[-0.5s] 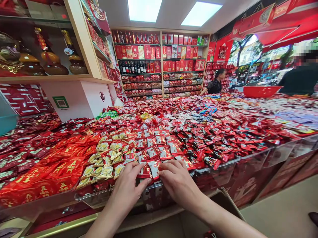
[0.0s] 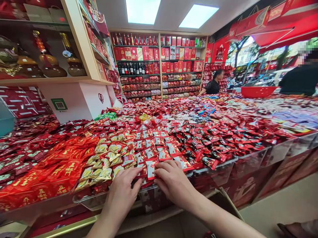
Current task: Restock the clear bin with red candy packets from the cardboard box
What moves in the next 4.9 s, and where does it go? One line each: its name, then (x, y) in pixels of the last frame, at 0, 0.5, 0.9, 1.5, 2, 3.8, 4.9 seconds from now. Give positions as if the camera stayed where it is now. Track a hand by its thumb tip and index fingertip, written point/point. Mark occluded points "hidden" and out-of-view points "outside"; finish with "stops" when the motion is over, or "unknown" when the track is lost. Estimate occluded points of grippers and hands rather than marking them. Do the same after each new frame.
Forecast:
red and white candy packet: (142, 172) (141, 171) hidden hidden hidden (150, 169) (150, 169)
red and white candy packet: hidden hidden hidden hidden hidden outside (158, 222)
left hand: (141, 177)/(143, 169) (146, 180)/(143, 177) (152, 178)/(150, 165) (152, 176)/(149, 163) (154, 176)/(151, 164) (152, 233)/outside (152, 224)/(152, 198)
right hand: (157, 178)/(154, 176) (153, 180)/(153, 174) (157, 156)/(155, 159) (162, 168)/(154, 167) (167, 172)/(164, 174) outside (177, 228)/(177, 224)

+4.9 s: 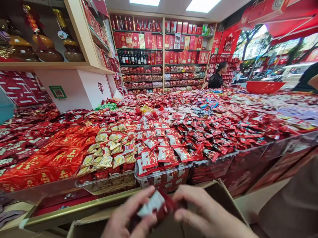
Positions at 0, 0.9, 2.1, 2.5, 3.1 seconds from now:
red and white candy packet: (157, 206) (147, 141) (153, 141) stops
left hand: (151, 207)/(151, 185) (140, 143)/(140, 140) unknown
right hand: (175, 212)/(175, 209) (154, 141)/(154, 141) outside outside (178, 198)/(182, 214)

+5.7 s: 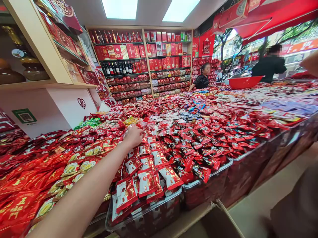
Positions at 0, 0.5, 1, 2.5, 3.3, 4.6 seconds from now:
red and white candy packet: hidden hidden outside (172, 184) (160, 173) (164, 174)

